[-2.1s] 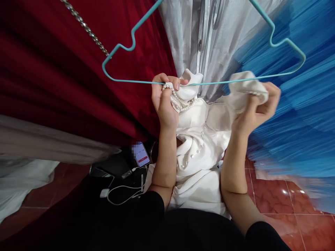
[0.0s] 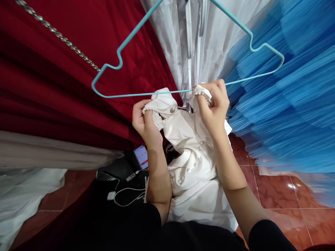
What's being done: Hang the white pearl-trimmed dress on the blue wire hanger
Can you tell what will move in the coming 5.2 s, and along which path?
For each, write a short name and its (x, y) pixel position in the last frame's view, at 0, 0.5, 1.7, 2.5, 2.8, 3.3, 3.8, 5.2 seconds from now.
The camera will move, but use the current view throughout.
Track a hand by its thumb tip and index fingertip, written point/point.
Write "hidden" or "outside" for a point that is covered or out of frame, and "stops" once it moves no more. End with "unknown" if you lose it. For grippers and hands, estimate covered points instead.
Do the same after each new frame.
blue wire hanger: (188, 49) (187, 46) (184, 49) (176, 52) (171, 52) (164, 47) (167, 52) (189, 47)
left hand: (150, 108)/(150, 103) (141, 111)/(135, 111) (168, 99)/(177, 98) (152, 87)/(159, 92) (149, 86)/(156, 92) (145, 83)/(153, 89) (149, 83)/(156, 89) (150, 86)/(121, 58)
right hand: (200, 92)/(195, 90) (200, 92)/(195, 91) (203, 96)/(196, 97) (285, 73)/(290, 72) (270, 81)/(275, 84) (236, 61)/(248, 63) (183, 124)/(182, 110) (224, 93)/(203, 97)

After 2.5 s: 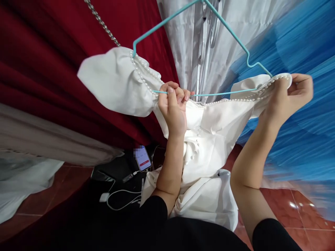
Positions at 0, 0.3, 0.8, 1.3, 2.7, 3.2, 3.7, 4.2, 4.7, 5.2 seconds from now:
blue wire hanger: (196, 54) (192, 54) (187, 50) (188, 54) (205, 53) (205, 53) (198, 53) (194, 57) (191, 55) (188, 55)
left hand: (171, 82)/(176, 87) (168, 80)/(174, 86) (166, 78)/(171, 84) (169, 78)/(174, 84) (169, 81)/(151, 55) (114, 66)/(121, 55) (154, 102)/(151, 97) (177, 96)/(177, 92) (175, 91)/(176, 91) (175, 94)/(176, 91)
right hand: (283, 81)/(287, 80) (270, 88)/(274, 90) (242, 67)/(253, 68) (194, 116)/(193, 106) (230, 93)/(212, 97) (236, 90)/(216, 97) (231, 90)/(214, 98) (233, 91)/(216, 98) (236, 96)/(218, 107) (248, 68)/(252, 55)

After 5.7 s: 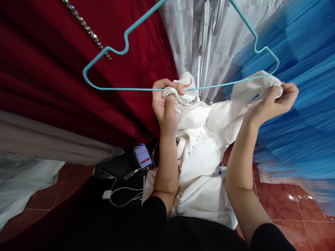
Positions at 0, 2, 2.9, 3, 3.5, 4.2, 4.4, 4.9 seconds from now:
blue wire hanger: (188, 45) (199, 45) (204, 42) (208, 43) (209, 43) (199, 46) (196, 48) (200, 45)
white pearl-trimmed dress: (202, 148) (192, 156) (194, 154) (194, 153) (197, 154) (196, 147) (197, 146) (206, 143)
right hand: (278, 88)/(280, 87) (214, 94)/(207, 84) (213, 95)/(205, 86) (214, 95)/(206, 86) (214, 95)/(207, 86) (212, 95)/(207, 86) (255, 94)/(264, 79) (327, 60)/(329, 59)

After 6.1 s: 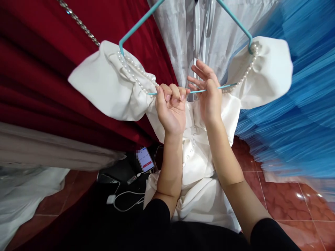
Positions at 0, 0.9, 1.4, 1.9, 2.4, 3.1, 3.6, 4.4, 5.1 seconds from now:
blue wire hanger: (187, 47) (192, 46) (194, 44) (201, 44) (195, 46) (194, 44) (193, 44) (182, 45) (189, 48)
white pearl-trimmed dress: (195, 146) (193, 148) (196, 149) (196, 149) (194, 150) (197, 150) (199, 149) (205, 145) (205, 155)
left hand: (157, 84)/(168, 103) (137, 73)/(124, 28) (93, 65)/(99, 40) (134, 73)/(132, 46) (113, 86)/(112, 76) (179, 87)/(165, 87) (172, 88)/(165, 80) (167, 90)/(156, 81) (174, 91)/(163, 84)
right hand: (203, 77)/(197, 66) (205, 82)/(201, 70) (206, 78)/(201, 68) (210, 82)/(200, 77) (206, 79)/(197, 78) (206, 82)/(196, 81) (205, 84)/(197, 87) (269, 54)/(257, 45) (231, 91)/(231, 99)

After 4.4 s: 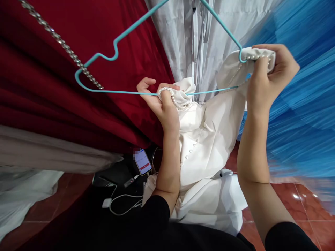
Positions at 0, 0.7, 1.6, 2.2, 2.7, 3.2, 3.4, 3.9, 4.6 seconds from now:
blue wire hanger: (181, 50) (188, 53) (189, 53) (192, 51) (196, 50) (193, 51) (194, 49) (196, 48) (184, 49)
white pearl-trimmed dress: (203, 146) (203, 156) (196, 155) (192, 155) (195, 157) (193, 156) (194, 155) (197, 150) (200, 148)
left hand: (166, 92)/(155, 84) (173, 93)/(162, 87) (127, 108)/(121, 106) (72, 71)/(73, 54) (113, 91)/(117, 77) (122, 50)/(124, 45) (117, 56)/(124, 50) (172, 86)/(180, 88) (168, 85)/(168, 89)
right hand: (263, 60)/(252, 51) (228, 94)/(228, 102) (225, 78)/(222, 96) (225, 80)/(227, 95) (230, 79)/(235, 94) (224, 81)/(229, 95) (223, 82)/(229, 94) (224, 84)/(227, 95) (300, 71)/(314, 64)

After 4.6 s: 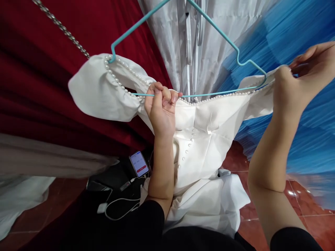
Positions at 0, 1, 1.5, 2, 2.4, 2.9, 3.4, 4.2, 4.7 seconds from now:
blue wire hanger: (178, 52) (182, 51) (187, 52) (190, 49) (186, 51) (185, 51) (186, 55) (180, 56) (174, 57)
white pearl-trimmed dress: (196, 148) (189, 152) (189, 149) (189, 150) (188, 153) (191, 152) (194, 152) (190, 151) (194, 148)
left hand: (163, 87)/(162, 91) (165, 88)/(168, 92) (161, 105)/(171, 103) (129, 85)/(127, 60) (95, 95)/(92, 82) (162, 98)/(161, 85) (166, 97)/(167, 95) (161, 97)/(164, 96) (160, 95)/(163, 94)
right hand: (288, 72)/(300, 66) (196, 82)/(199, 84) (200, 86)/(200, 84) (199, 87)/(200, 91) (199, 87)/(197, 92) (197, 87)/(194, 92) (198, 92)/(195, 97) (195, 88)/(192, 96) (236, 67)/(255, 45)

